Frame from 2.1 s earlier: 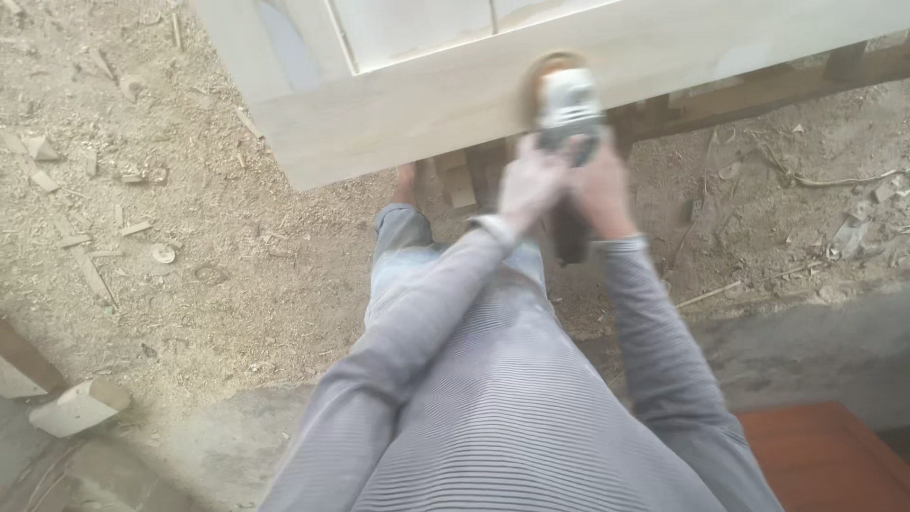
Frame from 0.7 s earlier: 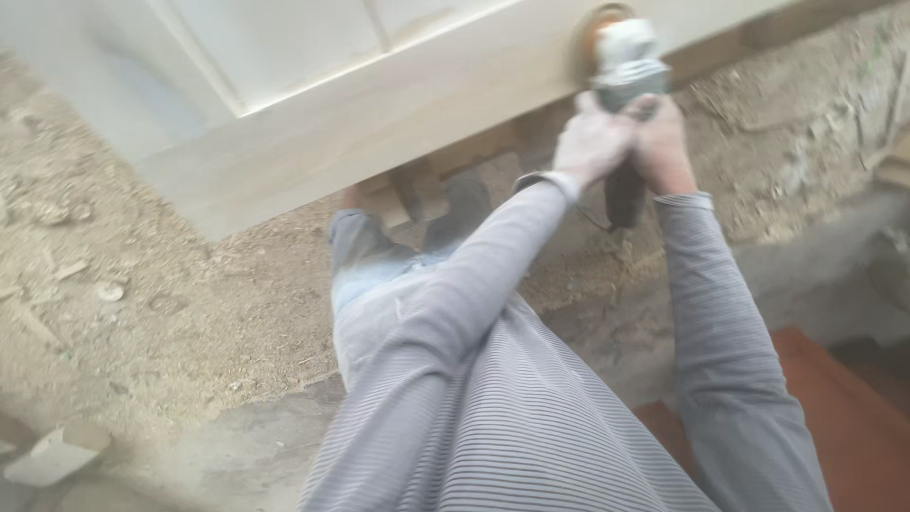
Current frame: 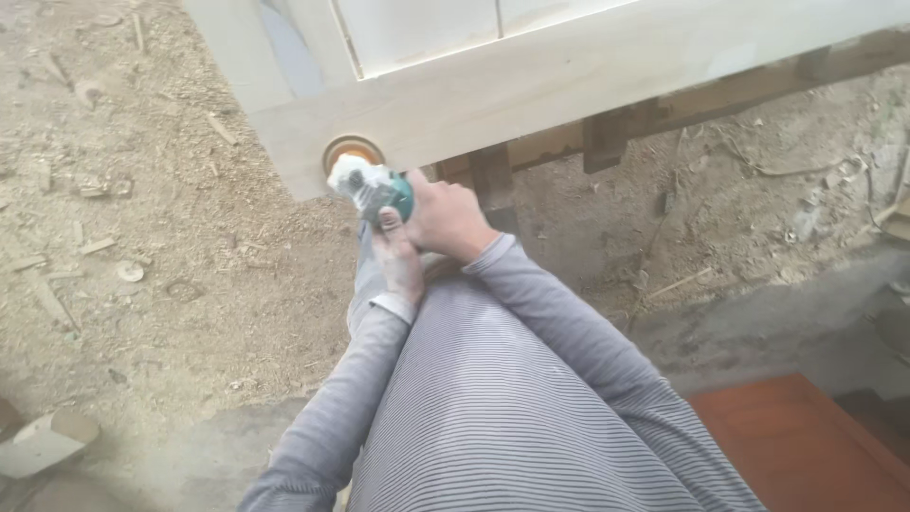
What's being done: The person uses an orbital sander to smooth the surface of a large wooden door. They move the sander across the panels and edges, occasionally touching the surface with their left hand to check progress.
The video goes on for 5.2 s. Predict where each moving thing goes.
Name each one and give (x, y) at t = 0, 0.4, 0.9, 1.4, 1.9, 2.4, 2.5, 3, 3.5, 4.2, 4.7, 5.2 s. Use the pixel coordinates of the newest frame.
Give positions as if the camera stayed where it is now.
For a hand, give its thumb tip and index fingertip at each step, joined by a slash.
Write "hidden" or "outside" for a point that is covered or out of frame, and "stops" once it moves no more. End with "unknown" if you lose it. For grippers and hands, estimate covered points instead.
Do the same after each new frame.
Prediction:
teal and white corded sander: (384, 196) (605, 132) (808, 76) (584, 107) (580, 92) (847, 3) outside outside (664, 52) (826, 17) outside outside
left hand: (398, 210)/(389, 189) (618, 147)/(584, 142) (835, 82)/(755, 91) (602, 133)/(592, 103) (594, 105)/(565, 97) (869, 10)/(794, 17) outside outside (659, 63)/(647, 75) (839, 27)/(775, 27) outside outside
right hand: (389, 216)/(416, 189) (609, 141)/(621, 138) (796, 94)/(793, 88) (594, 131)/(608, 115) (591, 118)/(612, 93) (861, 16)/(870, 9) outside outside (688, 67)/(691, 55) (850, 22)/(854, 28) outside outside

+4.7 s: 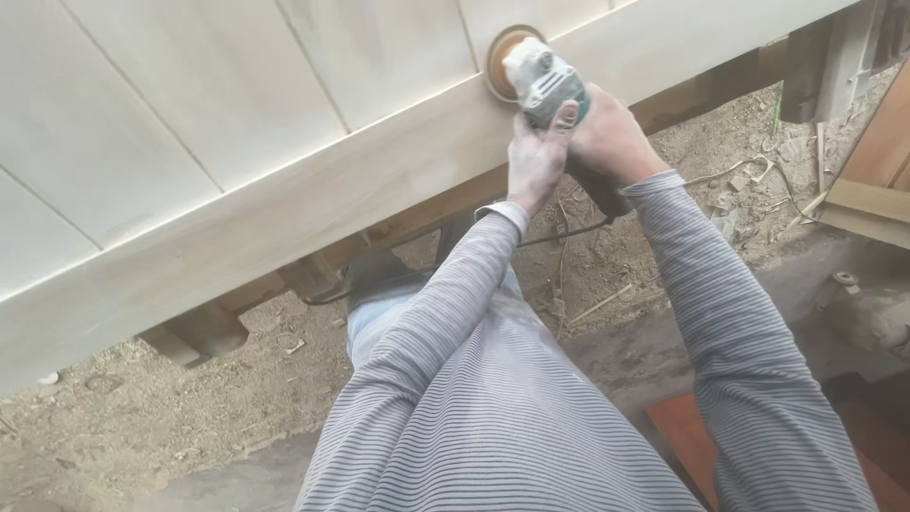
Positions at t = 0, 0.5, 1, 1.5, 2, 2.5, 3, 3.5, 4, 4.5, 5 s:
teal and white corded sander: (555, 97) (678, 54) (520, 157) (257, 289) (457, 183) (383, 191) (201, 316) (536, 170) (297, 243) (69, 348) (423, 203)
left hand: (570, 109)/(539, 111) (520, 101)/(506, 59) (343, 164)/(342, 136) (59, 294)/(42, 286) (341, 229)/(301, 194) (25, 331)/outside (48, 318)/outside (335, 255)/(323, 213) (130, 328)/(99, 301) outside (303, 198)/(253, 177)
right hand: (548, 121)/(561, 99) (658, 71)/(663, 65) (492, 175)/(509, 157) (258, 323)/(293, 278) (443, 217)/(463, 188) (369, 222)/(387, 193) (205, 348)/(229, 302) (510, 185)/(525, 160) (282, 271)/(298, 238) (90, 378)/(118, 325) (413, 241)/(442, 205)

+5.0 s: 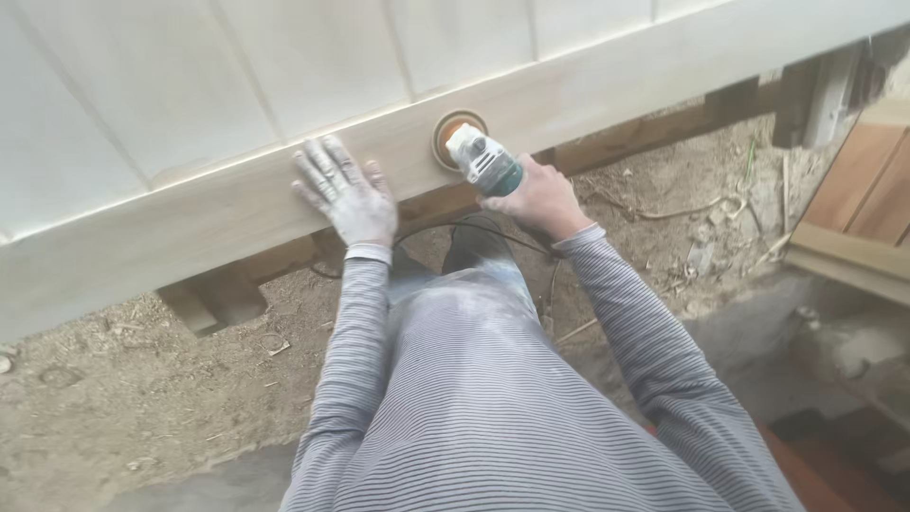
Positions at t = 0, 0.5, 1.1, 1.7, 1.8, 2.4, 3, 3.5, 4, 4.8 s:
teal and white corded sander: (495, 171) (650, 94) (340, 217) (623, 119) (649, 106) (419, 194) (538, 184) (699, 122) (505, 190) (677, 118)
left hand: (372, 161)/(326, 136) (567, 204)/(558, 188) (343, 228)/(343, 214) (647, 125)/(601, 132) (676, 106)/(619, 116) (431, 196)/(416, 187) (551, 195)/(517, 193) (723, 128)/(662, 132) (520, 203)/(496, 195) (708, 123)/(648, 131)
right hand: (483, 204)/(509, 177) (625, 99)/(630, 95) (344, 240)/(370, 216) (630, 134)/(644, 126) (655, 121)/(662, 112) (421, 219)/(440, 192) (540, 205)/(556, 191) (697, 136)/(702, 130) (505, 214)/(526, 199) (682, 137)/(687, 132)

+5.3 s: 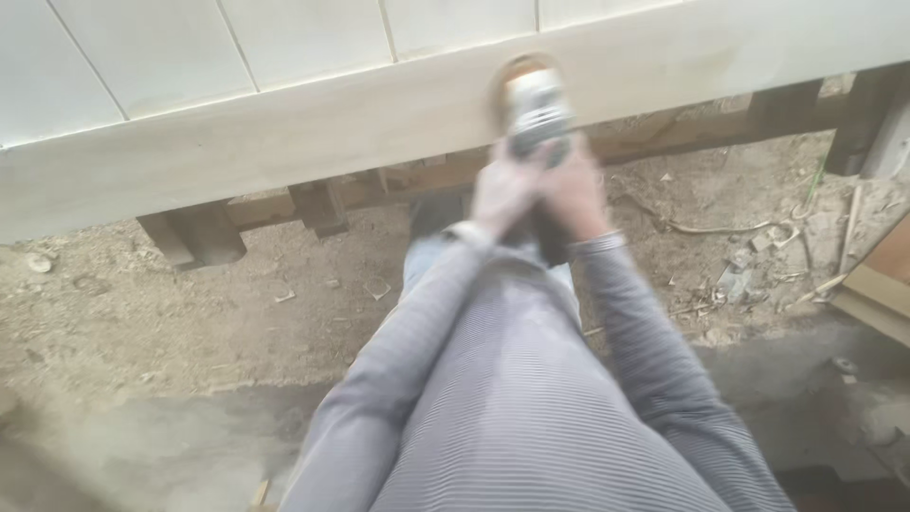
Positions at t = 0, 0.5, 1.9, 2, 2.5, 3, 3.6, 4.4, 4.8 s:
teal and white corded sander: (539, 135) (444, 152) (562, 119) (488, 141) (722, 52) outside outside (615, 40) outside
left hand: (547, 142)/(523, 138) (458, 166)/(443, 150) (587, 133)/(563, 123) (522, 136)/(511, 125) (742, 56)/(692, 51) outside/(904, 30) outside (626, 34)/(614, 44) outside/(865, 19)
right hand: (532, 165)/(560, 155) (445, 180)/(475, 155) (560, 157)/(579, 131) (495, 167)/(519, 136) (733, 71)/(760, 58) outside outside (629, 69)/(637, 21) outside

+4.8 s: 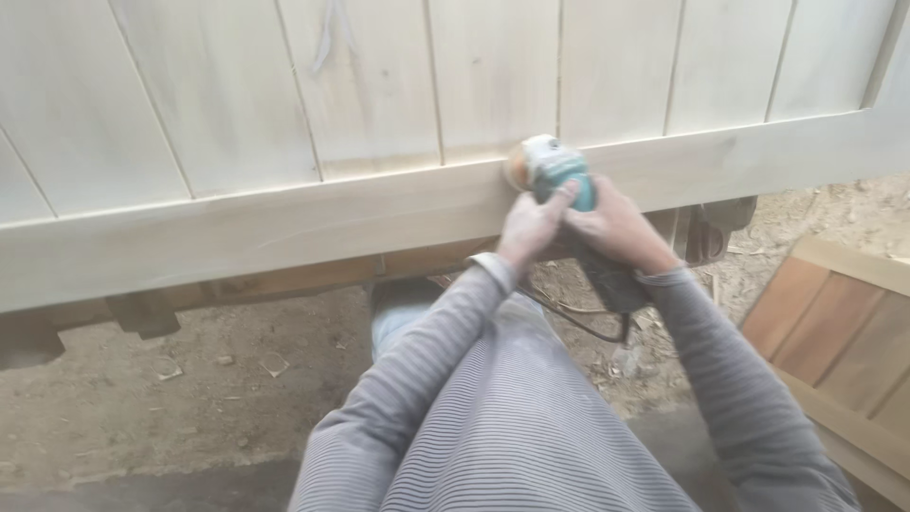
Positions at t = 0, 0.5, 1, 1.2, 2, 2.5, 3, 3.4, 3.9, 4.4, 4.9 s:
teal and white corded sander: (566, 183) (727, 222) (415, 241) (388, 249) (723, 179) (496, 204) (356, 247) (618, 204) (396, 227) (373, 238) (564, 207)
left hand: (573, 182)/(559, 192) (494, 177)/(491, 146) (202, 229)/(178, 206) (249, 235)/(208, 208) (553, 247)/(565, 213) (141, 231)/(98, 210) (138, 227)/(93, 207) (384, 223)/(367, 186) (75, 242)/(32, 223) (227, 215)/(186, 193) (413, 250)/(420, 215)
right hand: (554, 205)/(566, 195) (697, 229)/(725, 203) (402, 269)/(430, 241) (385, 279)/(412, 247) (696, 184)/(720, 164) (470, 217)/(500, 185) (354, 277)/(373, 248) (586, 210)/(614, 190) (385, 256)/(406, 229) (372, 267)/(394, 236) (533, 213)/(569, 200)

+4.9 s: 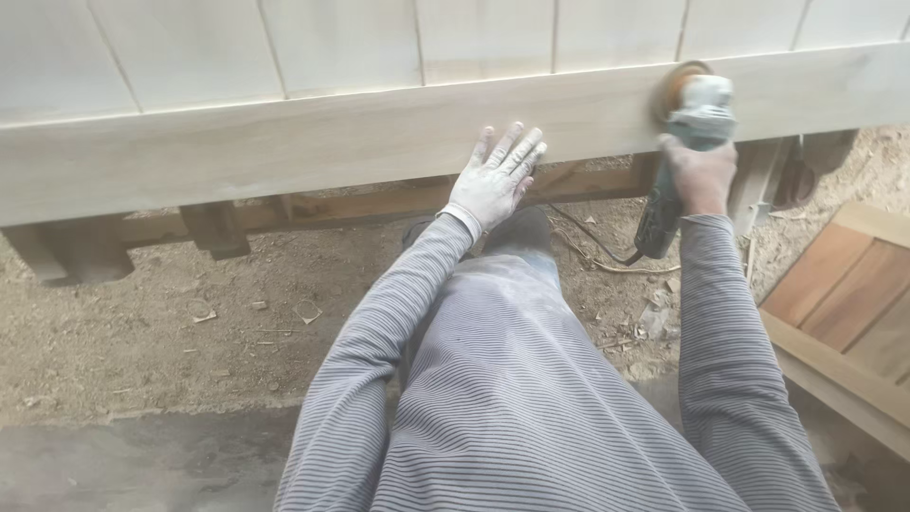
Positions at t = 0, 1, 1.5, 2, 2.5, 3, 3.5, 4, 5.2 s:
teal and white corded sander: (697, 132) (618, 177) (792, 164) (841, 126) (543, 142) (681, 128) (692, 121) (596, 122) outside
left hand: (525, 173)/(538, 133) (454, 122)/(421, 85) (624, 95)/(615, 51) (639, 148)/(645, 108) (492, 181)/(468, 176) (709, 136)/(664, 126) (711, 132)/(659, 144) (610, 133)/(581, 128) outside
right hand: (662, 138)/(699, 125) (602, 197)/(637, 180) (769, 182)/(801, 170) (804, 127)/(833, 112) (538, 174)/(567, 140) (703, 140)/(715, 130) (685, 145)/(706, 126) (605, 144)/(629, 129) outside

